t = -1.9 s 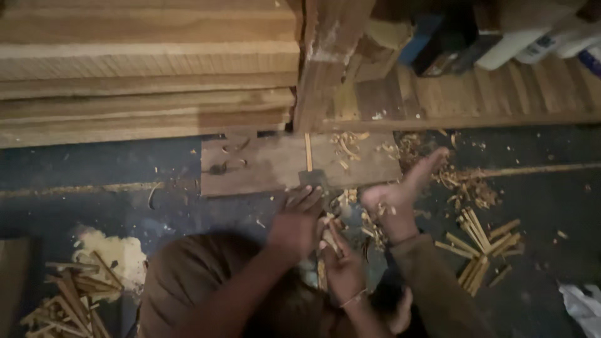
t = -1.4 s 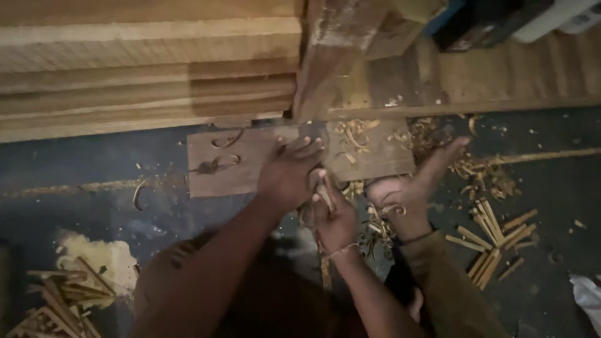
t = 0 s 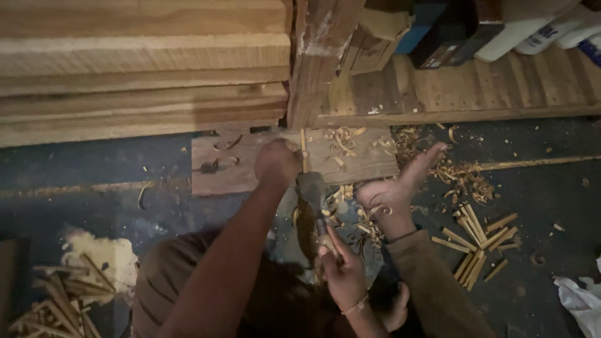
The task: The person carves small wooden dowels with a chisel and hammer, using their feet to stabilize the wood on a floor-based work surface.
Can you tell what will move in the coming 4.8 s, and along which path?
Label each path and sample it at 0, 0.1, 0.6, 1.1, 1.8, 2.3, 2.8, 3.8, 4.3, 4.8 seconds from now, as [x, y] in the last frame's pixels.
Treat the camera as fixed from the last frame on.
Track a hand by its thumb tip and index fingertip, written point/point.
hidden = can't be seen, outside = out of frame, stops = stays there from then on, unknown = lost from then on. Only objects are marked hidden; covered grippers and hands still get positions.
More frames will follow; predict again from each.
wide-blade chisel with wooden handle: [320, 223] [322, 223] [323, 223] [325, 224] [334, 205] [318, 219] [311, 177] [317, 178] [328, 220] [315, 187]
left hand: [304, 155]/[290, 150] [304, 156]/[289, 151] [301, 156]/[289, 148] [324, 241]/[321, 217] [331, 214]/[332, 191] [321, 227]/[318, 196] [314, 173]/[314, 154] [315, 185]/[315, 159] [328, 222]/[328, 197] [315, 188]/[313, 166]
right hand: [321, 249]/[328, 224] [322, 249]/[329, 225] [323, 247]/[331, 224] [327, 250]/[332, 226] [335, 237]/[340, 213] [321, 242]/[326, 218] [312, 198]/[320, 175] [318, 203]/[323, 179] [328, 244]/[336, 219] [314, 210]/[321, 187]

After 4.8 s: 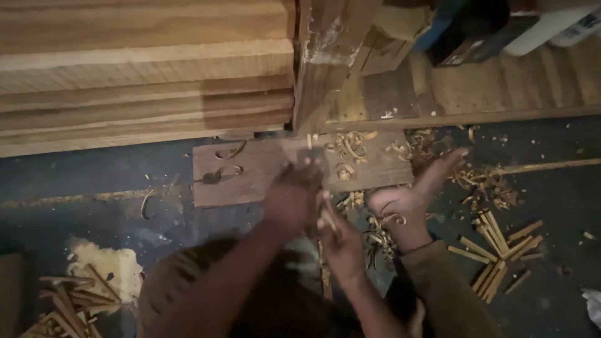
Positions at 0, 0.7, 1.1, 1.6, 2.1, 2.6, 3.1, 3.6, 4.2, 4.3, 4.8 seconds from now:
wide-blade chisel with wooden handle: [322, 197] [354, 235] [333, 236] [324, 235] [325, 197] [358, 209] [334, 237] [331, 235] [324, 200] [322, 188] [331, 240]
thin wooden dowel: [310, 144] [308, 154] [308, 159] [308, 154] [308, 154] [314, 156] [312, 157] [311, 160] [309, 155] stops
left hand: [323, 198]/[321, 174] [310, 162]/[301, 156] [305, 154]/[291, 145] [323, 221]/[321, 199] [326, 195]/[326, 177] [320, 166]/[310, 157] [309, 156]/[294, 146] [307, 159]/[297, 157] [327, 201]/[326, 177] [325, 185]/[323, 164] [333, 242]/[331, 216]
right hand: [321, 224]/[329, 198] [352, 264]/[362, 238] [337, 262]/[345, 238] [326, 259]/[333, 233] [324, 223]/[334, 197] [351, 235]/[361, 212] [336, 261]/[344, 235] [333, 260]/[341, 234] [324, 228]/[333, 201] [321, 213]/[331, 189] [332, 269]/[341, 242]

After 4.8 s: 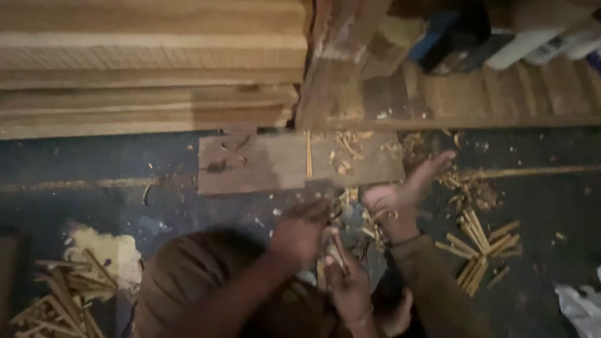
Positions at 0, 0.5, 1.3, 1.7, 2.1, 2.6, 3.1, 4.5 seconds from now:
wide-blade chisel with wooden handle: [329, 229] [320, 209] [369, 207] [315, 213] [363, 188] [342, 217] [318, 220] [326, 222]
thin wooden dowel: [309, 155] [309, 155] [291, 156] [281, 156] [277, 166] [309, 143] [309, 149] [313, 149]
left hand: [330, 231]/[329, 207] [321, 210]/[323, 187] [307, 165]/[320, 149] [281, 153]/[281, 150] [273, 161]/[279, 161] [309, 150]/[296, 142] [315, 151]/[289, 134] [328, 223]/[326, 203]
right hand: [329, 256]/[337, 232] [322, 234]/[329, 208] [384, 231]/[368, 218] [330, 226]/[322, 206] [363, 209]/[355, 198] [337, 244]/[350, 222] [316, 245]/[326, 223] [323, 250]/[332, 224]

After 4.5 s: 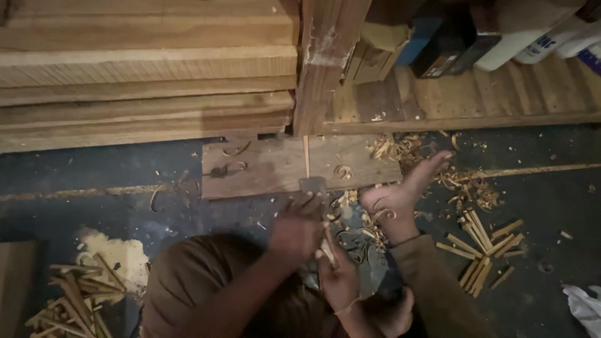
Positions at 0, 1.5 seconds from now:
wide-blade chisel with wooden handle: [322, 227] [394, 267]
thin wooden dowel: [307, 157] [331, 175]
left hand: [325, 229]/[322, 209] [321, 181]/[323, 169]
right hand: [320, 255]/[329, 229] [389, 284]/[400, 264]

